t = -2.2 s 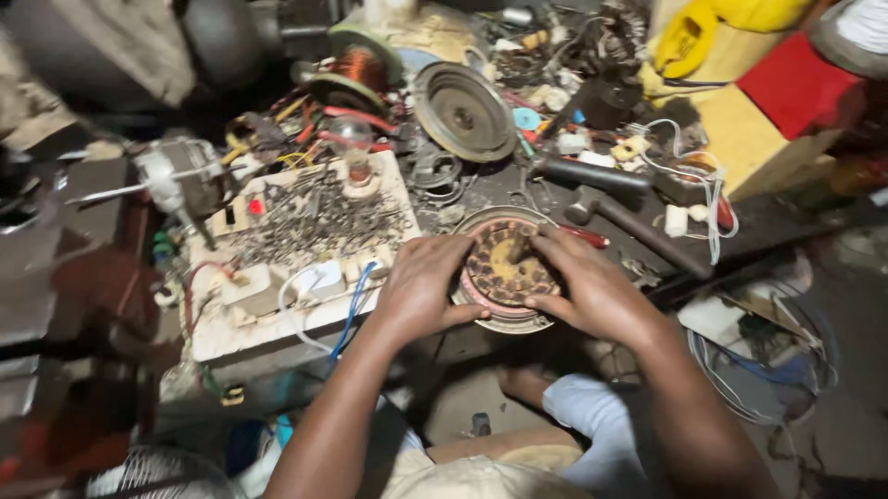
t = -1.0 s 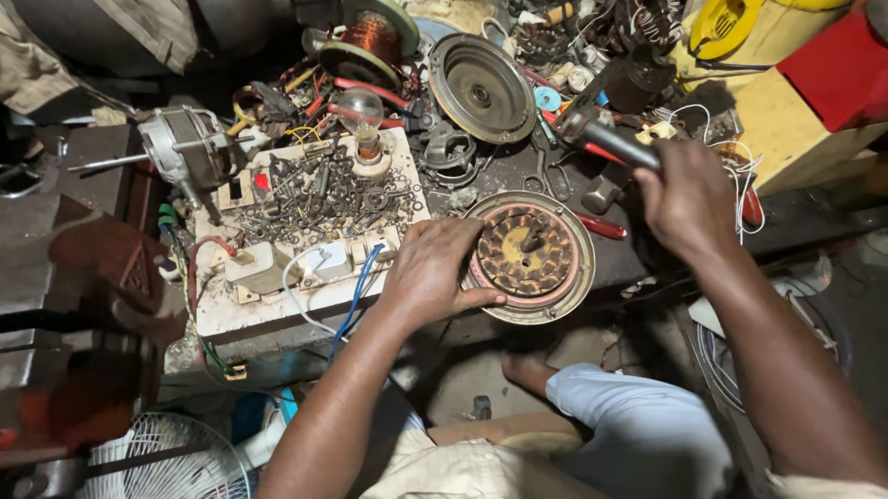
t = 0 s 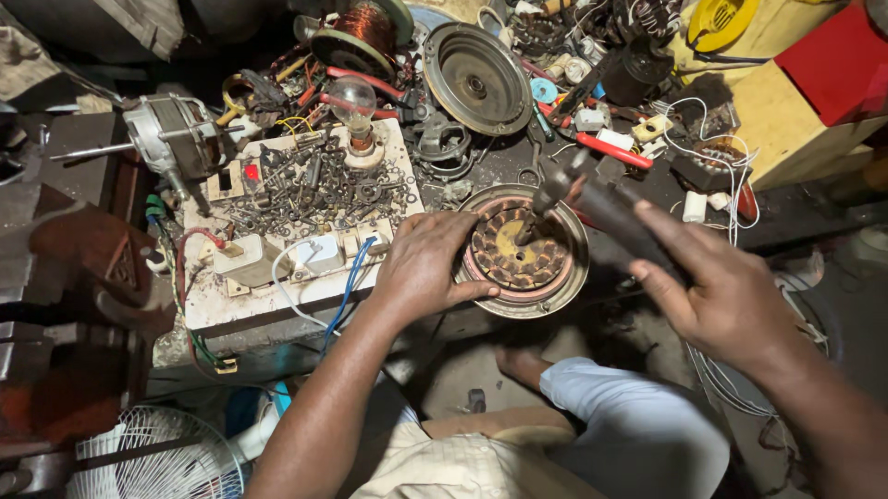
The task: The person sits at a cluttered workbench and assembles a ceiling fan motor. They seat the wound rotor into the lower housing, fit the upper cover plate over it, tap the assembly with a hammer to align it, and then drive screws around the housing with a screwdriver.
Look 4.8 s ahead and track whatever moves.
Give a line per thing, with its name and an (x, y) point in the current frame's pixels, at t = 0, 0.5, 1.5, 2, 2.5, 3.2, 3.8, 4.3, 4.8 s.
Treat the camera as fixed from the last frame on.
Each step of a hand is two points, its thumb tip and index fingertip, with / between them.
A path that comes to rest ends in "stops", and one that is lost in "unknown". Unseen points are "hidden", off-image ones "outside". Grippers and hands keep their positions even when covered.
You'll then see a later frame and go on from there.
black-handled hammer: (617, 219) (626, 158) (614, 156) stops
wound fan rotor in round housing: (522, 249) (523, 250) (492, 264) (517, 239) (533, 240) (546, 243) stops
left hand: (494, 297)/(472, 212) (495, 296)/(474, 213) (512, 274)/(486, 205) (498, 288)/(481, 210) (505, 291)/(481, 207) (516, 293)/(483, 208) (508, 288)/(487, 206) (518, 300)/(487, 204) (519, 299)/(488, 205)
right hand: (635, 270)/(642, 201) (639, 197)/(656, 149) unknown

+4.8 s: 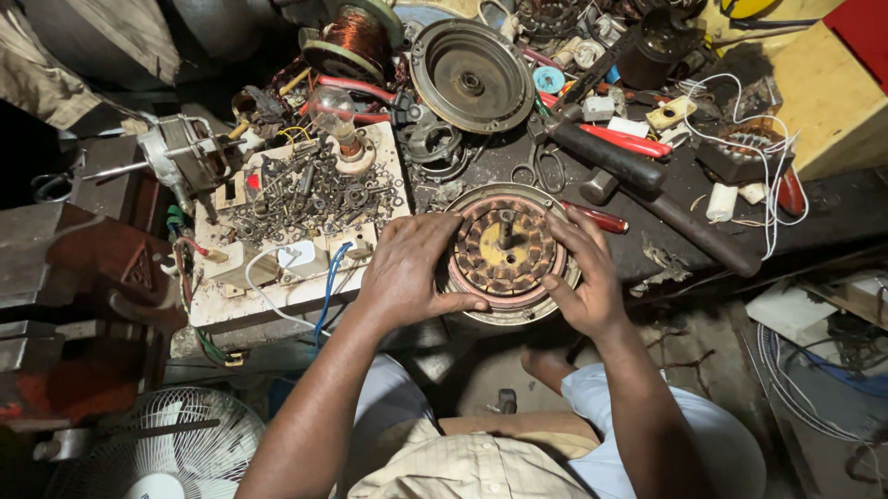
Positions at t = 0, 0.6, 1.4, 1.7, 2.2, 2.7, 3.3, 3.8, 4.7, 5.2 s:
round cream motor cover plate: (472, 76) (472, 76) (485, 70) (436, 46) (505, 207) (508, 222) (509, 244) stops
wound fan rotor in round housing: (505, 252) (522, 255) (526, 253) (529, 259) (486, 310) stops
left hand: (482, 308)/(453, 212) (474, 272)/(456, 197) (471, 80)/(479, 58) (369, 52)/(379, 19) (432, 189)/(448, 174) (439, 204)/(436, 178) (455, 251)/(431, 208) (487, 330)/(424, 222) stops
right hand: (541, 279)/(556, 226) (570, 282)/(577, 216) (568, 274)/(579, 214) (560, 267)/(592, 206) (552, 278)/(595, 220) (564, 281)/(599, 221) (566, 273)/(586, 222) (549, 265)/(560, 208) (546, 306)/(573, 237) (545, 305)/(570, 248)

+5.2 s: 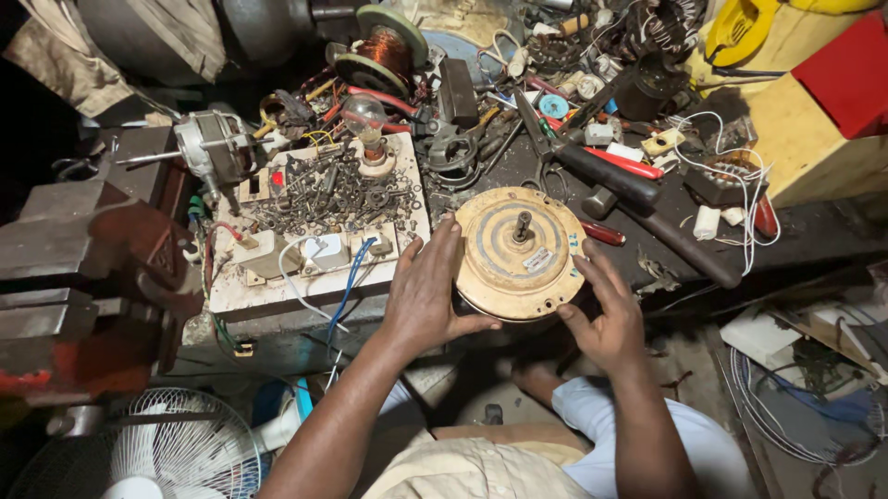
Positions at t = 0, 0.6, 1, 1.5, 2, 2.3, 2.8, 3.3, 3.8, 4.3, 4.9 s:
round cream motor cover plate: (519, 252) (520, 250) (523, 239) (494, 134) (483, 128) (473, 158) stops
wound fan rotor in round housing: (520, 291) (520, 291) (520, 291) (520, 291) (506, 254) (501, 257) stops
left hand: (497, 330)/(451, 226) (496, 323)/(449, 222) (496, 315)/(458, 217) (435, 145)/(410, 107) (438, 146)/(442, 99) (453, 167)/(457, 131) (466, 214)/(474, 158) (462, 224)/(453, 191) (442, 248)/(450, 233) (454, 241)/(443, 233) (454, 253)/(439, 241)
right hand: (554, 305)/(578, 253) (545, 313)/(590, 239) (548, 308)/(596, 232) (566, 268)/(606, 210) (523, 310)/(547, 300) (532, 316)/(540, 301) (526, 317)/(541, 306) (524, 319)/(532, 301) (519, 325)/(536, 300) (519, 324)/(536, 303) (523, 333)/(528, 320)

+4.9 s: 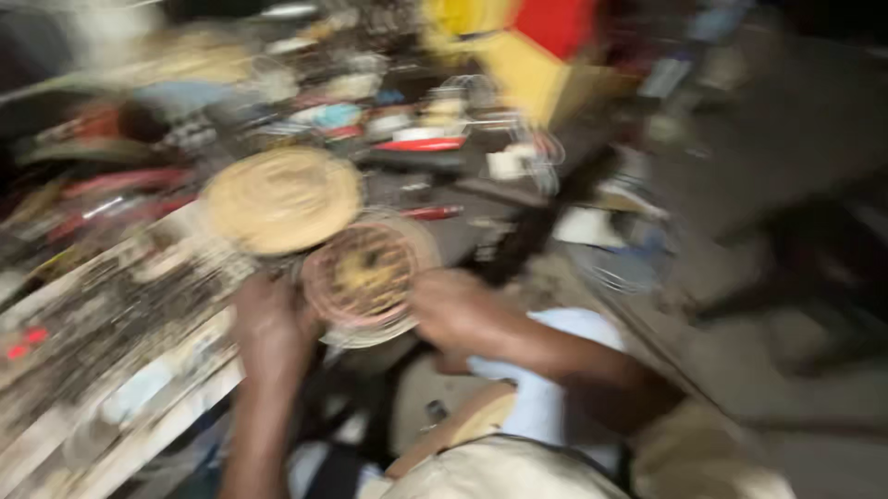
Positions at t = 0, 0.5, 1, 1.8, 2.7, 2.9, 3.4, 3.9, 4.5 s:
left hand: (318, 293)/(295, 290) (309, 295)/(296, 292) (308, 297)/(295, 286) (311, 286)/(297, 276) (315, 290)/(303, 273) (314, 279)/(300, 271) (315, 278)/(300, 275) (318, 275)/(302, 266) (404, 383)/(374, 348)
right hand: (421, 327)/(418, 314) (419, 325)/(410, 313) (428, 327)/(409, 311) (454, 234)/(455, 221) (443, 233)/(441, 223) (443, 233)/(441, 223) (439, 232)/(439, 222) (440, 230)/(441, 219) (417, 375)/(395, 362)

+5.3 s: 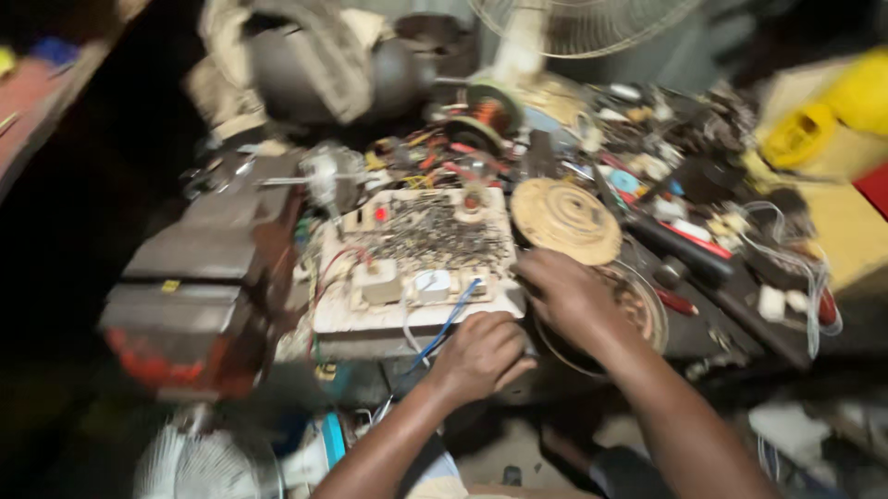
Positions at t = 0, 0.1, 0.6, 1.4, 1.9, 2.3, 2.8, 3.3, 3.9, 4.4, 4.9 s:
round cream motor cover plate: (565, 220) (565, 220) (565, 220) (565, 220) (565, 220) (563, 222) (662, 168) (638, 282) (622, 300) (609, 317) (612, 325)
left hand: (530, 363)/(518, 343) (527, 364)/(516, 344) (524, 358)/(517, 340) (528, 360)/(525, 346) (535, 353)/(526, 340) (535, 353)/(523, 339) (539, 358)/(530, 335) (610, 326)/(589, 237) (595, 337)/(575, 271) (576, 353)/(566, 301) (644, 304)/(644, 271)
right hand: (532, 300)/(516, 265) (492, 268)/(485, 237) (627, 349)/(634, 338) (566, 392)/(573, 369) (645, 233)/(654, 226) (604, 219)/(626, 199) (728, 207)/(724, 181) (696, 325)/(693, 297) (680, 330)/(676, 309) (658, 345)/(664, 319) (662, 319)/(661, 292)

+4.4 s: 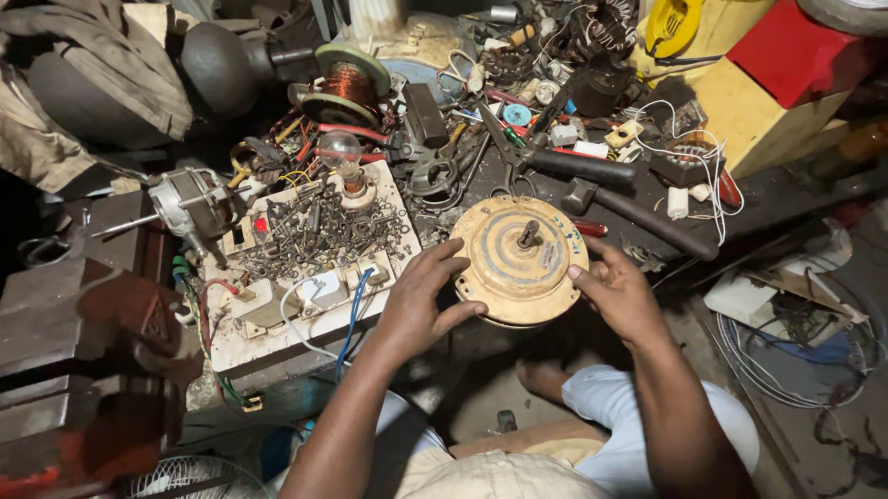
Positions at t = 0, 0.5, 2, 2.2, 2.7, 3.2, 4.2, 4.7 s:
black-handled hammer: (579, 168) (579, 168) (579, 168) (579, 168) (600, 123) (626, 317) (599, 240) (603, 244)
left hand: (482, 310)/(463, 260) (532, 242)/(527, 207) (523, 239)/(517, 221) (522, 242)/(519, 218) (518, 242)/(515, 214) (523, 263)/(507, 213) (527, 332)/(501, 258) (527, 331)/(503, 259)
right hand: (572, 272)/(575, 243) (566, 247)/(562, 219) (573, 235)/(599, 194) (571, 172)/(583, 137) (599, 145)/(612, 122) (621, 341)/(620, 316) (612, 275)/(618, 218) (611, 277)/(619, 220)

